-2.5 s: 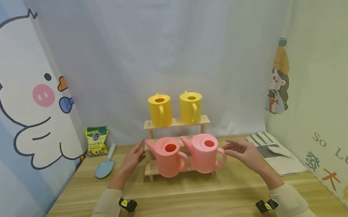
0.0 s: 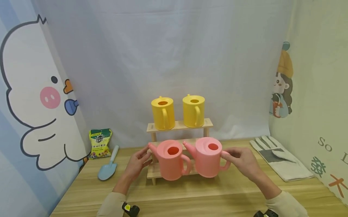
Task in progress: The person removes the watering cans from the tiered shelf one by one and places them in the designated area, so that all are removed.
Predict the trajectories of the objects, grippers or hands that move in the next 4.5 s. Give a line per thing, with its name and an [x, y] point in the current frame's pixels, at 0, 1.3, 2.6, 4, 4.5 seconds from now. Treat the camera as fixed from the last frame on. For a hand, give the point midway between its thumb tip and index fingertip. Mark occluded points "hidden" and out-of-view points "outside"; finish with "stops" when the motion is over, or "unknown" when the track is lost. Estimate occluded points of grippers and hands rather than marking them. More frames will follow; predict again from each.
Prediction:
light pink watering can: [208, 157] [241, 137] [226, 143] [222, 138] [222, 138]
right hand: [216, 151] [251, 133] [228, 141] [227, 133] [204, 139]

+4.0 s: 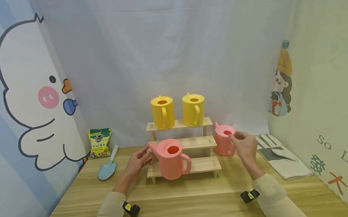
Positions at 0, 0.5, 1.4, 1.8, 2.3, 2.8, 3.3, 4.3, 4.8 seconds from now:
coral pink watering can: [170, 159] [170, 159] [170, 159] [171, 159] [171, 159] [171, 159] [170, 159] [190, 137] [219, 120]
right hand: [227, 132] [204, 138] [180, 152] [179, 154] [179, 155] [179, 155] [178, 154] [201, 135] [231, 120]

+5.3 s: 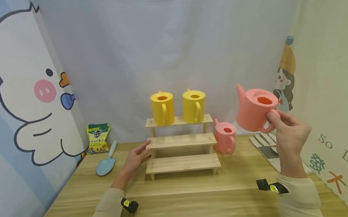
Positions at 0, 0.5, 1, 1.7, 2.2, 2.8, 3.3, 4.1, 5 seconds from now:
coral pink watering can: [256, 110] [255, 121] [249, 133] [245, 137] stops
right hand: [263, 111] [257, 121] [249, 131] [244, 137] [245, 136] [244, 123] [228, 121] [195, 110] [193, 104]

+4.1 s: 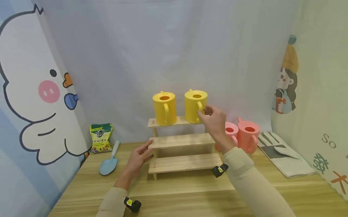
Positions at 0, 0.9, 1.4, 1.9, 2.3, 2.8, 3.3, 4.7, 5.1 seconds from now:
yellow watering can: [196, 107] [195, 107] [196, 107] [201, 104] [215, 101] [232, 108] [240, 117] [242, 149] [240, 154]
right hand: [197, 110] [195, 104] [196, 105] [203, 103] [217, 102] [235, 109] [243, 119] [247, 147] [244, 152]

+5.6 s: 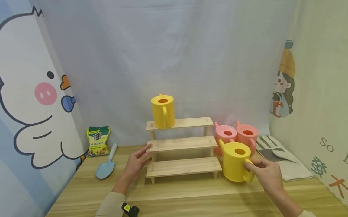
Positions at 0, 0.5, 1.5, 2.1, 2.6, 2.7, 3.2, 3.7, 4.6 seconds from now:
right hand: [240, 159] [239, 164] [237, 161] [235, 145] [202, 130] [195, 127] [173, 117] [164, 113] [163, 109]

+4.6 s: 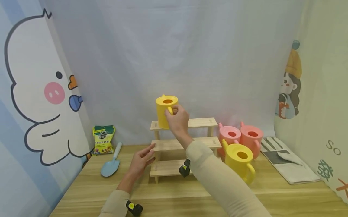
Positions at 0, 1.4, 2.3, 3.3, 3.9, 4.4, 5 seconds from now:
yellow watering can: [167, 112] [169, 112] [171, 110] [223, 110] [261, 123] [269, 135] [269, 153]
right hand: [167, 109] [173, 109] [175, 106] [227, 109] [263, 123] [272, 136] [271, 153]

